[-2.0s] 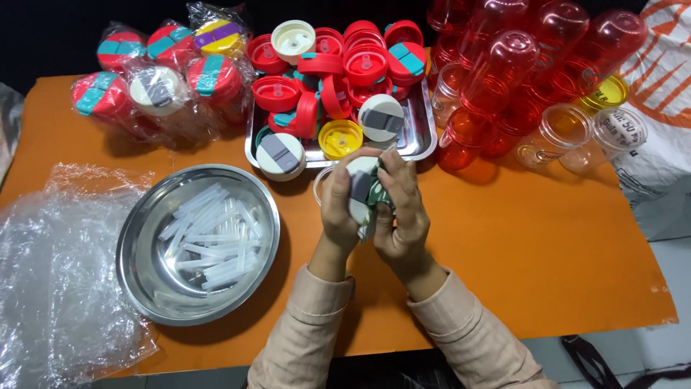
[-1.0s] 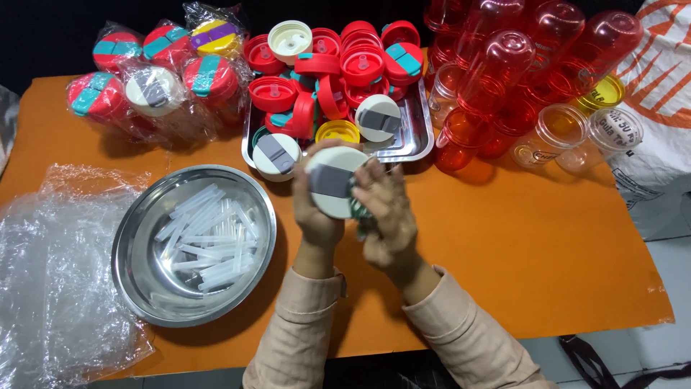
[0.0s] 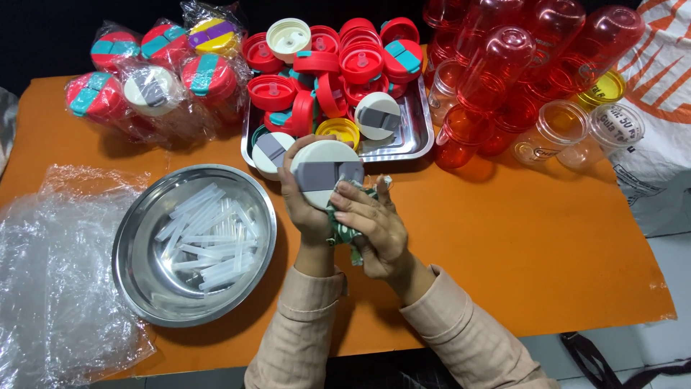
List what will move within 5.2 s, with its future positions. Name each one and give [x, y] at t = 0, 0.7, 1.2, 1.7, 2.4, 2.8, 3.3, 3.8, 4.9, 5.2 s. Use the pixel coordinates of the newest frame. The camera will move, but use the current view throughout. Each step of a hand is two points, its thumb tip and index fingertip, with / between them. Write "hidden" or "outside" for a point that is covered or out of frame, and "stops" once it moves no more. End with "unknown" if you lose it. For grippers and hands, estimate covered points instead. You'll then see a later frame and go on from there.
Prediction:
white lid with gray flaps: [327, 174] [357, 192] [343, 176] [335, 173] [348, 172] [346, 176] [357, 175] [358, 177] [348, 170] [348, 171]
green and white patterned cloth: [347, 230] [368, 215] [356, 222] [354, 215] [384, 195] [383, 196] [388, 196] [397, 196] [395, 188] [398, 196]
left hand: [279, 173]/[315, 136] [323, 184]/[383, 158] [302, 168]/[331, 139] [299, 159]/[315, 147] [305, 153]/[342, 136] [326, 159]/[345, 144] [354, 170]/[345, 143] [351, 177]/[347, 147] [334, 163]/[339, 136] [327, 167]/[328, 139]
right hand: [352, 241]/[331, 217] [380, 229]/[365, 190] [374, 231]/[353, 200] [374, 216]/[357, 193] [354, 214]/[373, 172] [359, 212]/[361, 180] [382, 215]/[373, 178] [386, 216]/[375, 180] [403, 197]/[386, 178] [378, 190]/[399, 180]

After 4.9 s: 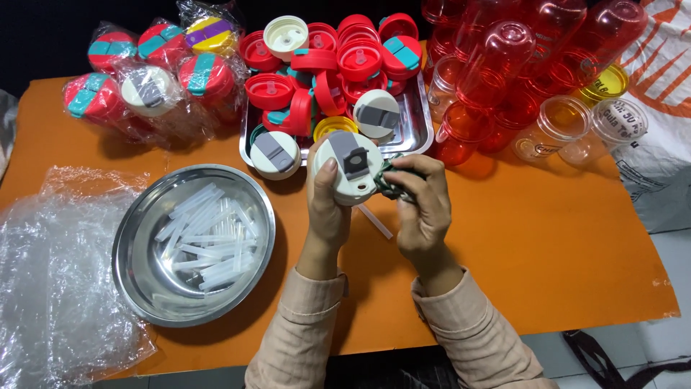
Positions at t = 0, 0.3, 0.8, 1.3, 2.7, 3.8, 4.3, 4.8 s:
white lid with gray flaps: [347, 166] [347, 167] [340, 169] [344, 170] [351, 172] [356, 173] stops
green and white patterned cloth: [393, 184] [396, 192] [375, 198] [378, 199] [387, 183] [386, 191] [394, 190] [397, 215]
left hand: [332, 159]/[338, 132] [326, 163]/[326, 135] [327, 171]/[326, 133] [340, 178]/[335, 135] [340, 173]/[341, 136] [352, 174]/[345, 138] [351, 174]/[353, 141] [333, 171]/[347, 137]
right hand: [401, 193]/[385, 174] [377, 186]/[397, 176] [374, 199]/[356, 192] [370, 202]/[356, 198] [386, 189]/[368, 186] [386, 195]/[376, 187] [398, 198]/[385, 197] [411, 196]/[385, 203]

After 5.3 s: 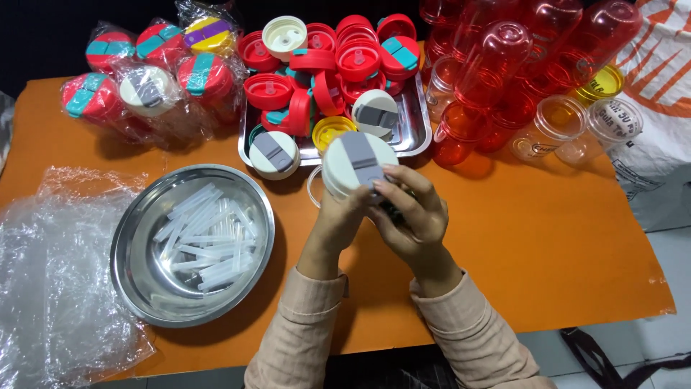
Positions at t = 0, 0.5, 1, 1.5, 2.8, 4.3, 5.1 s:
white lid with gray flaps: [360, 166] [375, 171] [368, 165] [347, 165] [356, 176] [369, 189] [351, 178]
green and white patterned cloth: [393, 212] [394, 210] [394, 208] [369, 170] [377, 187] [414, 182] [396, 206]
left hand: [373, 183]/[355, 140] [388, 190]/[382, 149] [364, 173]/[372, 143] [312, 168]/[342, 122] [333, 184]/[362, 142] [330, 182]/[378, 148] [302, 157]/[338, 139]
right hand: [366, 199]/[375, 180] [380, 200]/[387, 191] [378, 216]/[396, 180] [378, 195]/[361, 182] [378, 209]/[367, 192] [398, 178]/[403, 151] [344, 221]/[384, 163]

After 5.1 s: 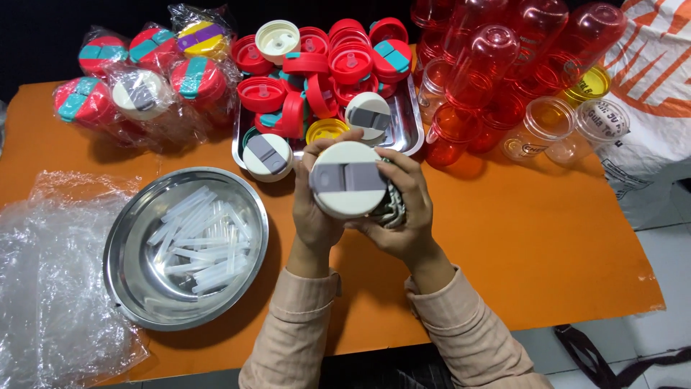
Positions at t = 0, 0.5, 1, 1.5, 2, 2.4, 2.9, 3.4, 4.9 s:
white lid with gray flaps: [348, 179] [341, 174] [341, 183] [358, 198] [339, 175] [334, 174] [335, 178] [330, 178] [340, 178]
green and white patterned cloth: [392, 207] [384, 217] [379, 220] [411, 207] [384, 201] [356, 204] [361, 210] [363, 187] [400, 191]
left hand: [299, 159]/[334, 141] [298, 171]/[349, 130] [359, 205]/[342, 143] [370, 218]/[374, 158] [322, 165]/[346, 134] [323, 175]/[332, 134] [314, 180]/[324, 140] [326, 182]/[328, 141] [321, 171]/[331, 137]
right hand: [341, 223]/[380, 164] [355, 215]/[356, 173] [372, 219]/[359, 182] [399, 209]/[388, 176] [378, 205]/[393, 211] [341, 214]/[343, 195] [348, 217]/[345, 196] [350, 204]/[349, 193] [420, 183]/[412, 175]

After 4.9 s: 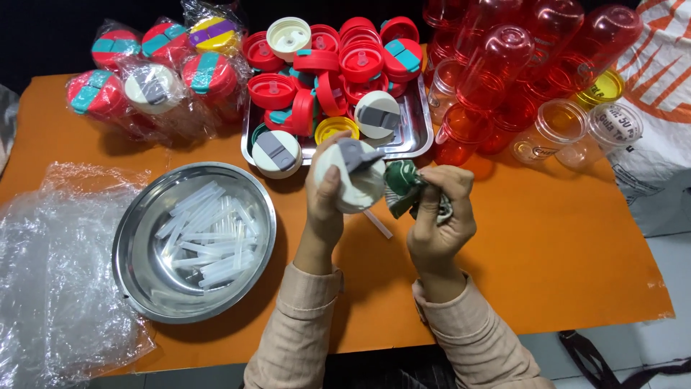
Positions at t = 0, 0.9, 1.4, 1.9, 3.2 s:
white lid with gray flaps: [349, 175] [365, 174] [375, 180] [363, 173] [340, 166]
green and white patterned cloth: [409, 189] [407, 199] [410, 197] [399, 193] [372, 169]
left hand: [331, 167]/[340, 134] [379, 184]/[352, 143] [393, 199]/[361, 148] [384, 188]/[353, 146] [351, 175]/[328, 143]
right hand: [430, 182]/[422, 173] [403, 189]/[420, 187] [402, 176]/[408, 183] [398, 175]/[400, 179] [369, 158]/[376, 151]

